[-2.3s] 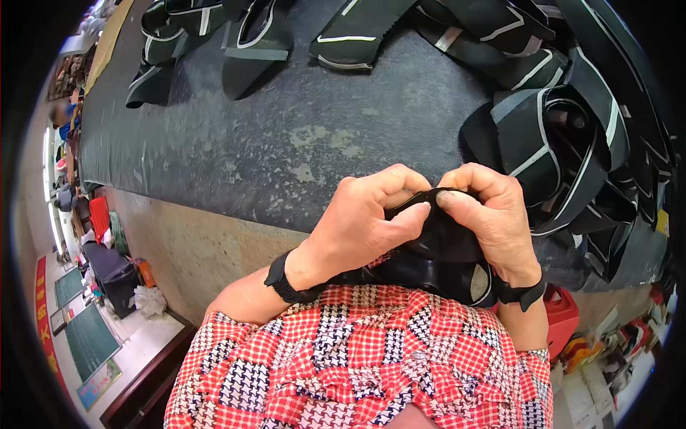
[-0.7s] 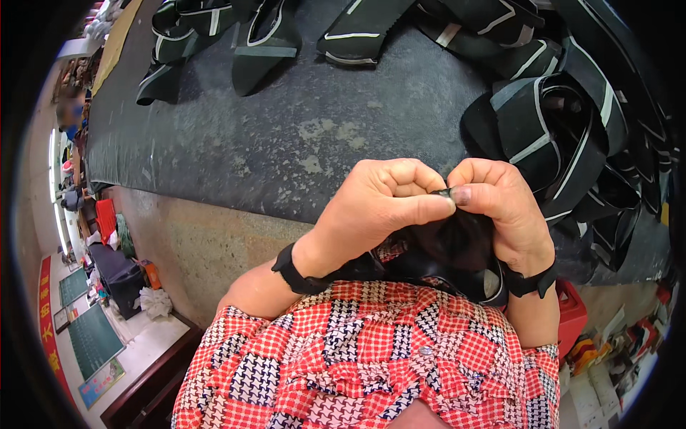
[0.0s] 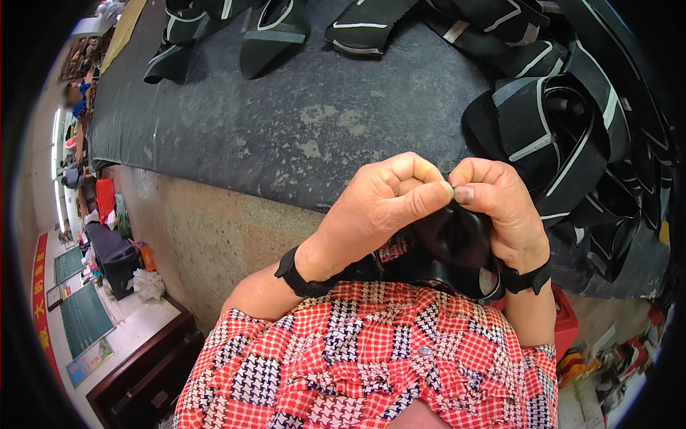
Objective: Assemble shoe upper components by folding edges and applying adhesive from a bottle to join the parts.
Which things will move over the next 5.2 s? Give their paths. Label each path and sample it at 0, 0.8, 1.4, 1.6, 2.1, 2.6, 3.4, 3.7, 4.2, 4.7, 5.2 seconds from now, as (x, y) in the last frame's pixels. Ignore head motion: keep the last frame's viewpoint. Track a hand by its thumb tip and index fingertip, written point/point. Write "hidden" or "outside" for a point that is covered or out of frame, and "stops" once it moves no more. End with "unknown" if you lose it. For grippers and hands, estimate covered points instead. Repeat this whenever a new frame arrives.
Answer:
black leather shoe upper: (448, 238) (442, 247) (431, 237) (431, 233) (431, 228) (422, 233) (441, 235) (436, 232) (421, 230) (412, 231) (382, 224)
left hand: (435, 176)/(439, 194) (427, 203)/(429, 163) (423, 200)/(411, 157) (423, 194)/(409, 156) (420, 174)/(414, 145) (419, 181)/(413, 146) (434, 192)/(431, 144) (431, 186)/(426, 141) (420, 181)/(414, 143) (422, 180)/(428, 143) (398, 163)/(395, 134)
right hand: (458, 191)/(455, 193) (457, 197)/(456, 195) (449, 187)/(444, 186) (449, 185)/(442, 185) (448, 183)/(448, 179) (435, 197)/(448, 175) (509, 163)/(494, 171) (452, 191)/(468, 180) (442, 214)/(457, 184) (446, 196)/(452, 181) (410, 180)/(425, 168)

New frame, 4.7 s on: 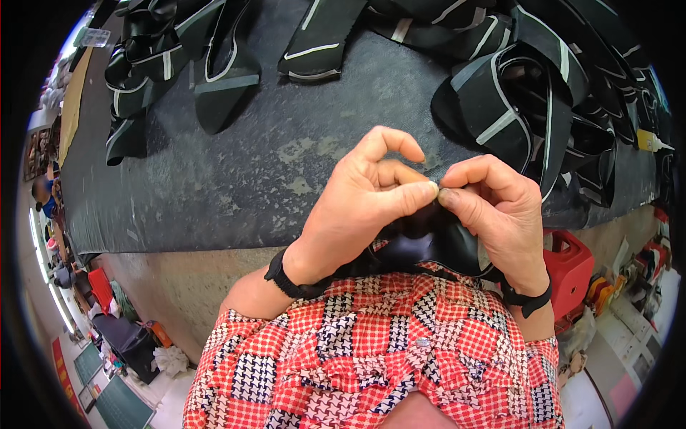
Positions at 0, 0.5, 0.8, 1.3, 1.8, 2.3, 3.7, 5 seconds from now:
black leather shoe upper: (427, 236) (399, 239) (403, 243) (404, 241) (422, 233) (421, 234) (423, 234) (437, 243)
left hand: (421, 187)/(414, 152) (395, 180)/(382, 152) (399, 184)/(378, 159) (400, 184)/(387, 168) (416, 177)/(402, 161) (421, 197)/(405, 148) (427, 164)/(416, 148) (441, 207)/(431, 165)
right hand: (447, 195)/(447, 180) (410, 191)/(421, 176) (428, 207)/(423, 187) (427, 207)/(426, 179) (468, 186)/(477, 172) (435, 179)/(436, 179) (444, 193)/(440, 198) (461, 208)/(454, 211)

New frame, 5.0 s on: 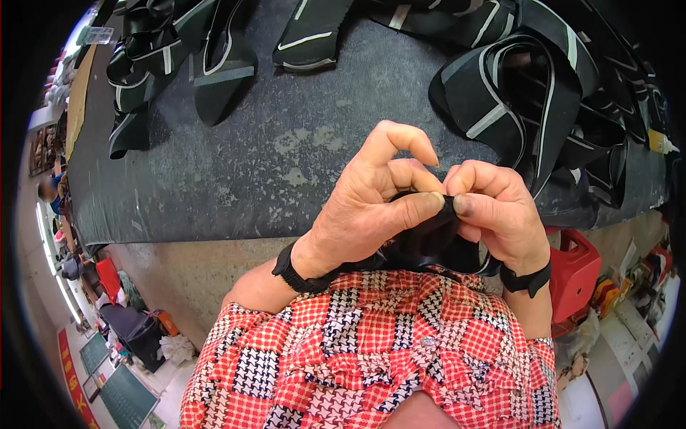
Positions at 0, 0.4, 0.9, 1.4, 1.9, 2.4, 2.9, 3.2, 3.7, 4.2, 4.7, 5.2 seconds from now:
black leather shoe upper: (431, 238) (430, 233) (442, 243) (442, 249) (448, 238) (438, 200) (432, 228) (435, 235) (452, 259) (456, 268) (446, 255) (458, 251)
left hand: (435, 199)/(425, 153) (430, 165)/(431, 145) (449, 222)/(449, 146) (447, 215)/(444, 162) (428, 151)/(442, 149) (391, 131)/(365, 75) (396, 180)/(392, 144) (398, 187)/(395, 167) (430, 223)/(421, 186) (443, 246)/(440, 186) (431, 238)/(424, 169) (439, 223)/(437, 167)
right hand: (457, 201)/(450, 203) (463, 199)/(456, 205) (470, 203)/(463, 205) (465, 216)/(461, 216) (473, 201)/(473, 184) (535, 403)/(524, 394) (613, 156)/(609, 139) (543, 125)/(542, 111) (482, 233)/(489, 170) (469, 241)/(463, 218) (469, 223)/(465, 194) (468, 208)/(476, 197)

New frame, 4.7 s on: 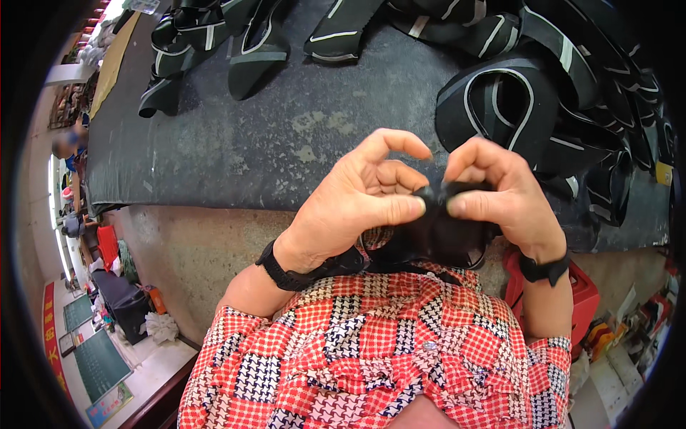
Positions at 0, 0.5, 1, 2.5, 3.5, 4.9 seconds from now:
black leather shoe upper: (434, 231) (447, 232) (456, 240) (458, 235) (463, 232) (459, 226)
left hand: (420, 208)/(420, 148) (431, 203)/(432, 149) (447, 217)/(441, 157) (446, 210)/(454, 179) (462, 188)/(464, 179) (413, 171)/(410, 169)
right hand: (459, 202)/(457, 175) (460, 194)/(467, 179) (476, 198)/(480, 198) (477, 208)/(470, 183) (470, 194)/(474, 185) (479, 190)/(479, 183)

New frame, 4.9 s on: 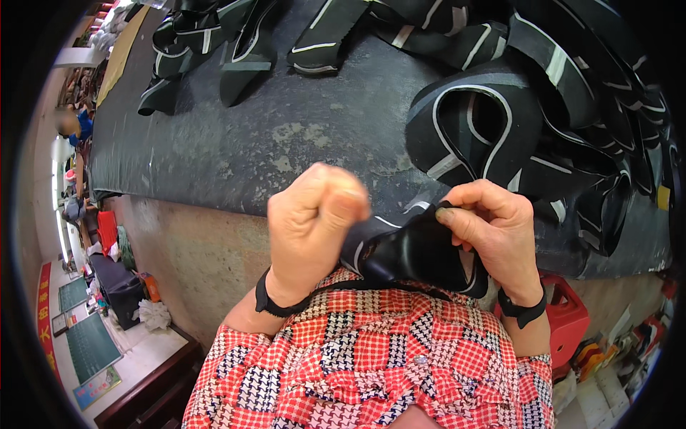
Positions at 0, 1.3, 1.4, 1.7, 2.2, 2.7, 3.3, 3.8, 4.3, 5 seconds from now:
black leather shoe upper: (420, 249) (425, 235) (426, 236) (424, 249) (429, 248) (436, 250) (436, 254) (434, 252) (434, 243) (434, 243)
left hand: (366, 193)/(367, 189) (424, 188)/(433, 182) (425, 188)/(435, 184) (425, 205)/(429, 202) (424, 211)/(423, 197) (427, 214)/(431, 199) (423, 222)/(429, 206) (420, 209)/(424, 201) (415, 205)/(422, 194) (424, 206)/(428, 200)
right hand: (446, 213)/(447, 206) (457, 196)/(460, 187) (459, 199)/(461, 189) (460, 223)/(459, 214) (453, 217)/(456, 195) (457, 217)/(459, 210) (459, 219)/(458, 218) (450, 211)/(462, 192) (447, 213)/(445, 199) (452, 215)/(454, 216)

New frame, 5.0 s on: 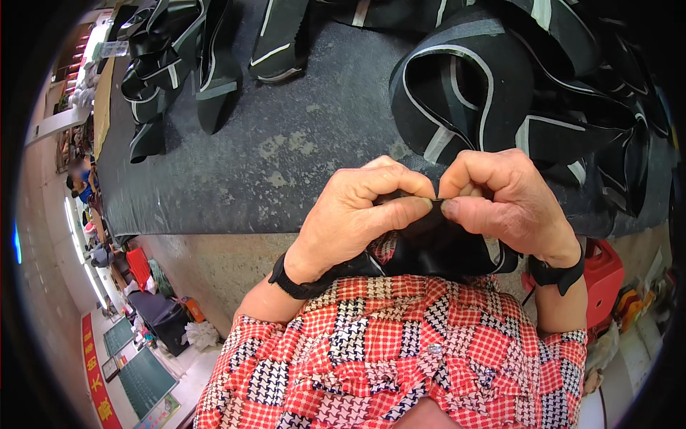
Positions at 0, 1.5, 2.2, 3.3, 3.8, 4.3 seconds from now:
black leather shoe upper: (437, 242) (436, 251) (448, 267) (444, 239) (442, 228) (444, 226)
left hand: (420, 202)/(424, 194) (416, 236)/(422, 226) (425, 251)/(427, 252) (423, 216)/(420, 230) (418, 204)/(410, 212) (425, 200)/(415, 209)
right hand: (453, 208)/(456, 207) (469, 255)/(452, 197) (470, 265)/(456, 215) (459, 235)/(441, 207) (457, 219)/(438, 197) (462, 219)/(442, 196)

